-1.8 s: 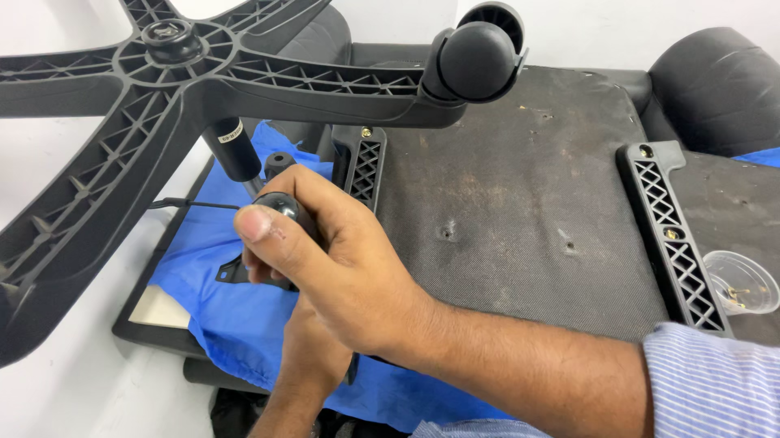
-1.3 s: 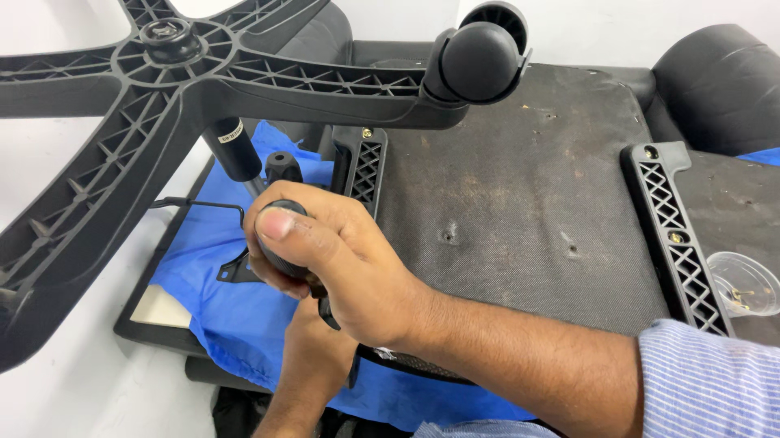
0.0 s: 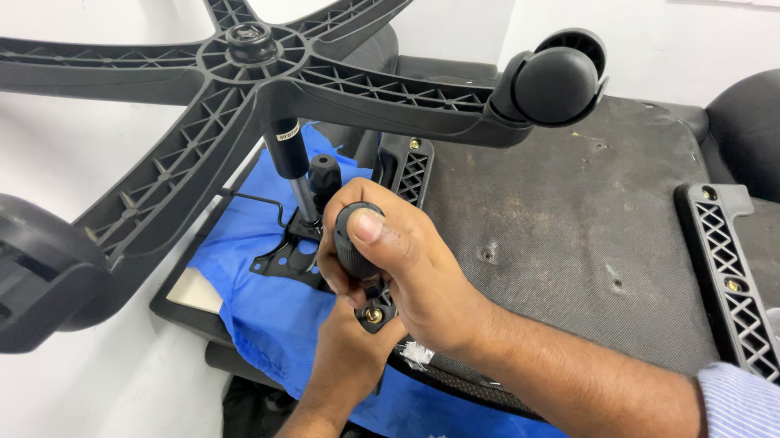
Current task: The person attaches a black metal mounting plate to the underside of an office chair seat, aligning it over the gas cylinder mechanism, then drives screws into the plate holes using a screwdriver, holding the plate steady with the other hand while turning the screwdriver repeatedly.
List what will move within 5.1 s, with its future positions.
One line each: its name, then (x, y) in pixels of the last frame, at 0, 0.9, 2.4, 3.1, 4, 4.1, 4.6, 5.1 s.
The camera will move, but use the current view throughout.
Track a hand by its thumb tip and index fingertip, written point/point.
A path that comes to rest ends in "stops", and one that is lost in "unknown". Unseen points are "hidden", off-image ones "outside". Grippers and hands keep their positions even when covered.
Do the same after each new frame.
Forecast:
black-handled screwdriver: (362, 254) (349, 253) (367, 243) (357, 239) (358, 249) (352, 250) (369, 251) (366, 242)
left hand: (414, 316)/(382, 291) (410, 317)/(372, 284) (412, 312)/(362, 255) (405, 315)/(358, 251) (406, 319)/(364, 282) (404, 322)/(366, 286) (405, 314)/(369, 263) (403, 322)/(368, 285)
right hand: (355, 207)/(335, 245) (348, 200)/(323, 261) (384, 183)/(344, 237) (360, 180)/(329, 232) (337, 184)/(345, 271) (336, 184)/(320, 249) (388, 188)/(339, 248) (357, 176)/(328, 240)

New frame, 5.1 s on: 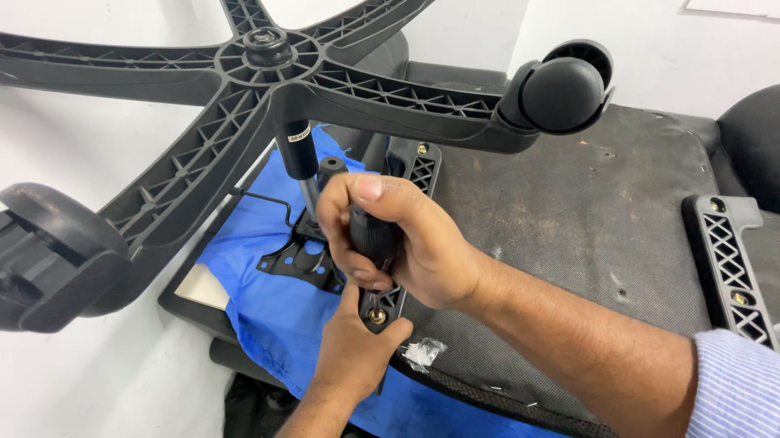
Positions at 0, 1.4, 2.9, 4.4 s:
black-handled screwdriver: (375, 241) (369, 254) (360, 247) (354, 276)
left hand: (408, 323)/(374, 286) (414, 312)/(373, 258) (410, 321)/(370, 269) (414, 328)/(405, 299)
right hand: (369, 176)/(339, 239) (370, 194)/(345, 261) (350, 182)/(333, 234) (346, 229)/(326, 274)

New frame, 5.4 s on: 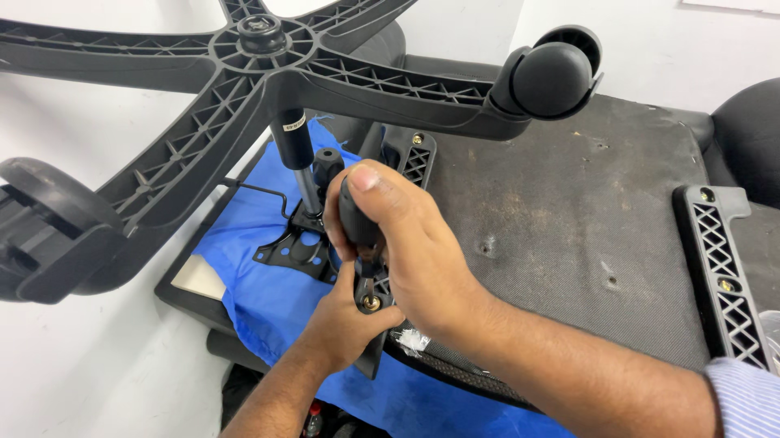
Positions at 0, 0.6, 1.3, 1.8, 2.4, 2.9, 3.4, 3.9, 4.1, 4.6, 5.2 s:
black-handled screwdriver: (361, 229) (356, 216) (340, 230) (351, 216) (359, 214) (339, 247) (344, 221) (360, 227) (363, 215) (338, 223) (337, 210)
brass screw: (370, 303) (366, 302) (366, 302) (364, 299) (367, 299) (368, 298) (367, 296) (361, 296) (358, 299) (341, 288) (330, 283)
left hand: (402, 311)/(368, 246) (400, 313)/(354, 243) (396, 317)/(366, 277) (397, 315)/(356, 244) (400, 314)/(358, 240) (405, 312)/(398, 294) (403, 311)/(375, 248) (395, 317)/(363, 268) (395, 316)/(350, 240) (401, 313)/(366, 260) (404, 314)/(352, 236)
right hand: (367, 173)/(337, 220) (351, 149)/(330, 200) (333, 170)/(312, 234) (354, 153)/(328, 213) (358, 151)/(334, 199) (326, 197)/(311, 258) (346, 165)/(326, 229) (365, 170)/(332, 218) (382, 151)/(338, 197) (320, 155)/(319, 234) (335, 137)/(323, 193)

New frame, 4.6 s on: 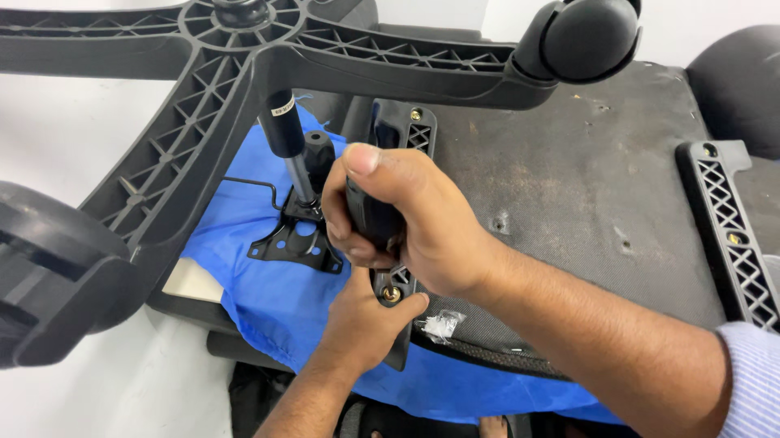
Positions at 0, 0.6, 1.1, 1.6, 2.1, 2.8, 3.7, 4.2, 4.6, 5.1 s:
black-handled screwdriver: (378, 221) (375, 208) (399, 189) (430, 191) (391, 197) (397, 194) (391, 185) (437, 166) (418, 176) (467, 181)
brass screw: (390, 293) (378, 289) (407, 271) (448, 269) (408, 292) (379, 301) (424, 278) (410, 280) (405, 280) (414, 287)
left hand: (426, 301)/(380, 248) (429, 301)/(362, 225) (432, 300)/(381, 237) (428, 297)/(372, 237) (426, 302)/(361, 242) (427, 301)/(358, 233) (435, 296)/(376, 237) (434, 291)/(367, 231) stops
right hand: (355, 148)/(353, 234) (372, 124)/(351, 188) (418, 112)/(371, 192) (435, 113)/(390, 196) (392, 126)/(360, 189) (415, 117)/(375, 183) (380, 98)/(348, 174) (458, 67)/(420, 174) (438, 83)/(394, 170) (514, 87)/(441, 165)

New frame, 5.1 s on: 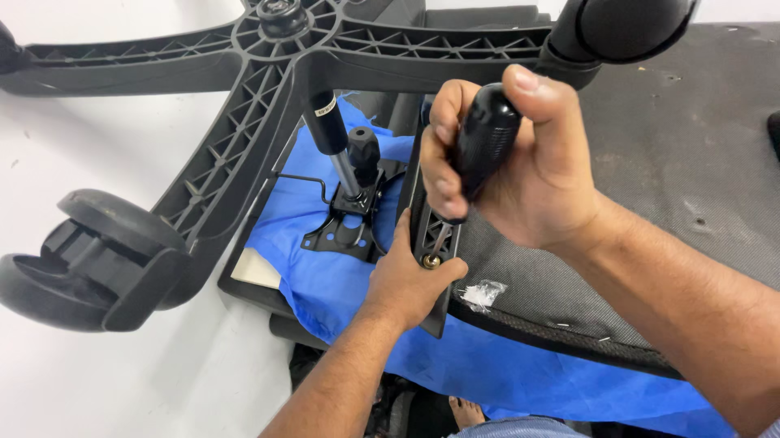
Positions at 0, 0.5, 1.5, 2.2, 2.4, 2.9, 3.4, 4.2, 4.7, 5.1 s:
black-handled screwdriver: (479, 156) (436, 200) (448, 223) (419, 206) (451, 182) (438, 188) (446, 164) (470, 162) (463, 142) (453, 157)
brass screw: (430, 262) (434, 268) (448, 267) (426, 262) (435, 257) (423, 250) (448, 241) (466, 219) stops
left hand: (464, 271)/(398, 212) (461, 270)/(420, 228) (473, 255)/(457, 233) (451, 274)/(432, 230) (421, 267)/(412, 216) (429, 217)/(439, 234) (432, 213)/(440, 237) (433, 218)/(438, 231) (428, 201)/(449, 235) (438, 219)/(448, 228)
right hand: (520, 54)/(453, 142) (444, 131)/(407, 208) (445, 159)/(415, 232) (420, 144)/(391, 202) (467, 119)/(419, 178) (445, 130)/(415, 171) (455, 95)/(418, 153) (466, 102)/(442, 178) (483, 80)/(440, 121) (464, 93)/(429, 165)

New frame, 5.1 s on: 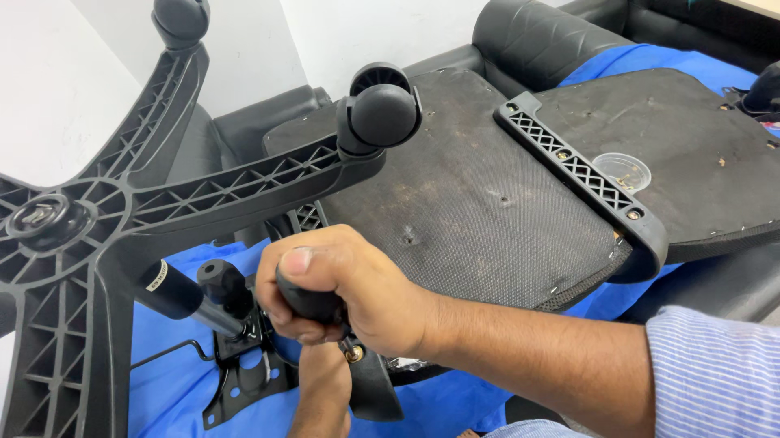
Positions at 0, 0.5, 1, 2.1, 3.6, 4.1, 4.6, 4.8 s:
black-handled screwdriver: (316, 303) (308, 293) (307, 303) (290, 311) (280, 336) (311, 349) (304, 335) (309, 329)
brass screw: (353, 353) (350, 364) (353, 368) (346, 375) (368, 397) (387, 400) (383, 407) (378, 428)
left hand: (336, 315)/(349, 312) (317, 307)/(354, 323) (325, 313)/(354, 323) (319, 314)/(340, 327) (325, 308)/(335, 311) (338, 323)/(324, 317) (325, 322)/(351, 339) (324, 323)/(343, 338)
right hand: (293, 253)/(298, 317) (290, 239)/(270, 282) (279, 250)/(276, 318) (260, 251)/(268, 306) (238, 275)/(252, 352) (262, 305)/(291, 378) (250, 279)/(274, 352) (256, 274)/(306, 348)

